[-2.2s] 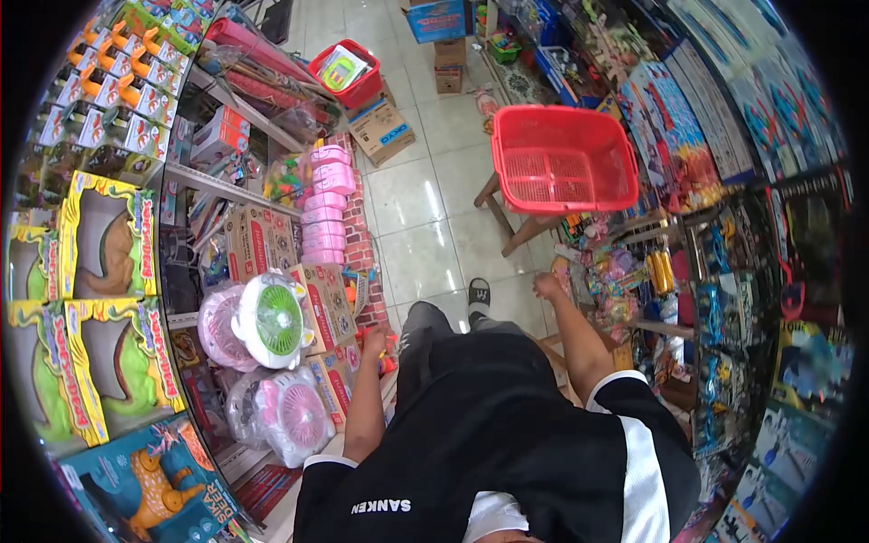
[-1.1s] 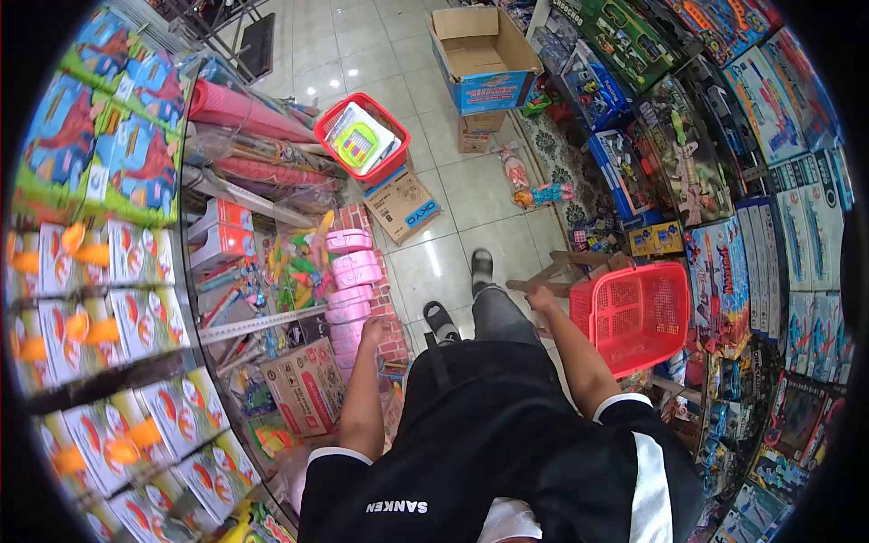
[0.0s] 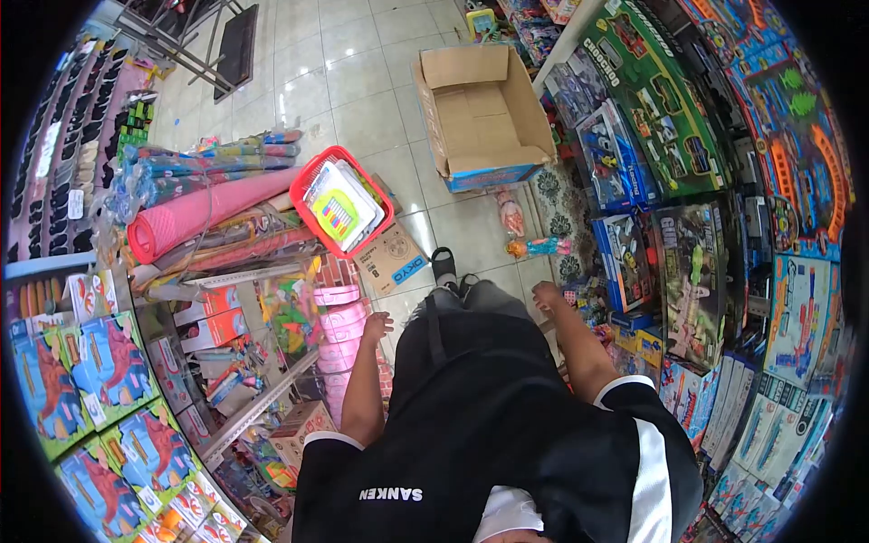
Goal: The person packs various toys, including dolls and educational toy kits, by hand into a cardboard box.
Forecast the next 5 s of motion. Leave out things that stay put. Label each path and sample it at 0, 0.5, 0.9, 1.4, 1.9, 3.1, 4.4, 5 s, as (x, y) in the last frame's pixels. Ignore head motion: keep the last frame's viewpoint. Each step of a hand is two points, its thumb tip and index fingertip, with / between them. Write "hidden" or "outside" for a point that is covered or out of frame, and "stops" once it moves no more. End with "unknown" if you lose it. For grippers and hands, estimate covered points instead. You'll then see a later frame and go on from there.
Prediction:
open cardboard box with blue sides: (482, 117) (482, 117) (482, 117) (482, 117) (472, 130) (456, 135) (400, 297) (419, 391)
left hand: (384, 312)/(389, 313) (365, 296)/(370, 297) (346, 267)/(352, 267) (384, 175)/(388, 175) (422, 125)/(415, 130) (406, 133)/(402, 139) (316, 361)/(324, 340) (360, 472)/(355, 451)
right hand: (529, 297)/(531, 296) (506, 248)/(506, 248) (443, 201)/(443, 199) (476, 128)/(477, 122) (529, 116)/(535, 116) (525, 122)/(527, 125) (476, 326)/(468, 314) (493, 418)/(480, 405)

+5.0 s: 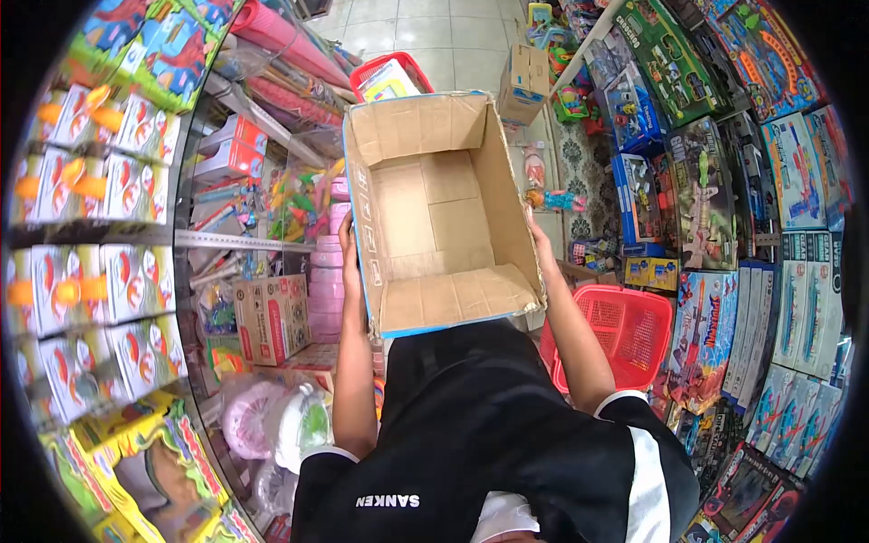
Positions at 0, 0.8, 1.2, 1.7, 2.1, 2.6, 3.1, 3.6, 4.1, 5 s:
open cardboard box with blue sides: (437, 214) (407, 322) (412, 390) (457, 419) (538, 461) (590, 497) (577, 519) (563, 515) (549, 513) (568, 511)
left hand: (352, 234)/(357, 213) (332, 358)/(343, 337) (342, 420)/(353, 399) (378, 435)/(390, 416) (446, 475)/(463, 454) (569, 491)/(576, 480) (579, 517)/(586, 502) (568, 517)/(576, 502) (554, 506)/(552, 492) (578, 508)/(581, 498)
right hand: (525, 216)/(509, 209) (488, 298)/(475, 286) (493, 379)/(481, 361) (536, 430)/(528, 410) (593, 485)/(594, 463) (601, 531)/(602, 515) outside/(572, 533) (544, 537)/(543, 528) (541, 542)/(538, 533) (564, 537)/(560, 528)

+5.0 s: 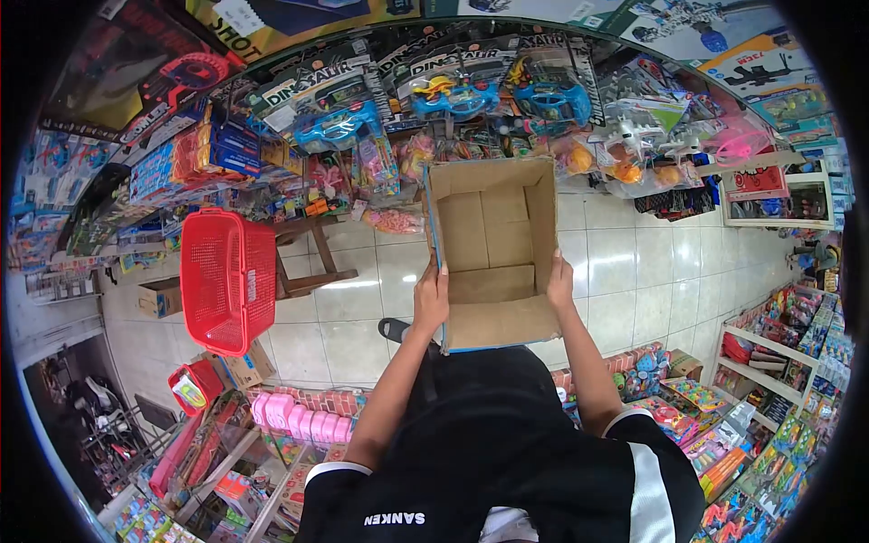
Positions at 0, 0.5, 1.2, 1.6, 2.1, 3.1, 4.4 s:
open cardboard box with blue sides: (493, 252) (494, 260) (466, 258) stops
empty red plastic basket: (228, 280) (228, 280) (228, 280) (228, 280) (228, 280) (191, 356) (141, 315)
left hand: (442, 270)/(437, 255) (420, 283)/(424, 265) (349, 390)/(355, 397) (328, 390)/(338, 391) (241, 370)/(252, 359) (204, 405)/(201, 403) (144, 359)/(145, 359)
right hand: (558, 252)/(549, 250) (589, 264)/(558, 262) (478, 349)/(484, 350) (424, 344)/(433, 344) (324, 279)/(330, 279) (168, 321)/(170, 314) (123, 300)/(125, 297)

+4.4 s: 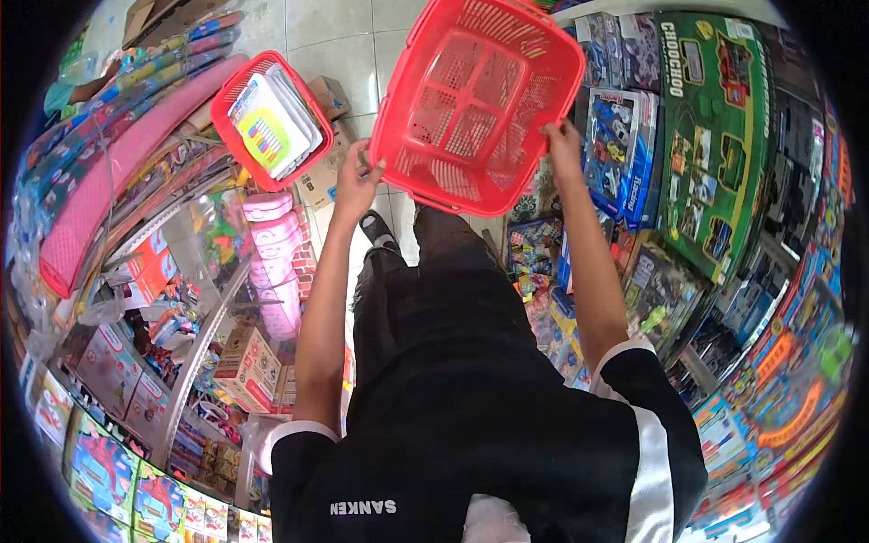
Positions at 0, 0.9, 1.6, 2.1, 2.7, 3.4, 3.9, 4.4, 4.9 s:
empty red plastic basket: (475, 103) (491, 74) stops
red basket of packaged toy kits: (272, 121) (272, 121) (273, 123) (301, 222) (352, 351) (387, 419) (460, 422) (503, 392) (508, 396)
left hand: (383, 161)/(373, 142) (300, 200)/(302, 196) (267, 185)/(265, 178) (283, 275)/(275, 265) (329, 386)/(327, 379) (353, 442)/(354, 435) (417, 440)/(426, 433) (472, 407)/(484, 402) (486, 421)/(501, 419)
right hand: (545, 126)/(544, 118) (372, 99)/(367, 89) (323, 140)/(319, 126) (353, 267)/(350, 248) (407, 383)/(407, 369) (419, 439)/(417, 436) (465, 444)/(465, 441) (484, 418)/(487, 413) (496, 440)/(507, 440)

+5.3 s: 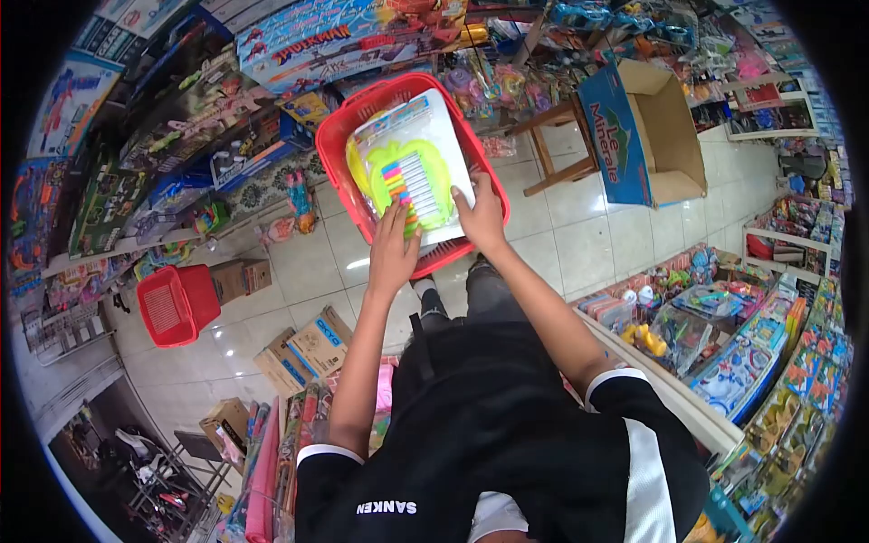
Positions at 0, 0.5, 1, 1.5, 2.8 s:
packaged green apple abacus toy: (406, 176) (416, 191) (450, 176) (441, 202) (644, 124)
flat white-backed toy pack: (437, 149) (437, 149) (437, 149) (437, 149) (699, 145)
left hand: (418, 232)/(406, 206) (429, 226)/(398, 214) (446, 218)/(417, 216) (424, 236)/(419, 224) (637, 122)/(633, 123)
right hand: (458, 190)/(473, 175) (471, 238)/(480, 218) (505, 191)/(511, 180) (513, 173)/(500, 174) (718, 160)/(711, 159)

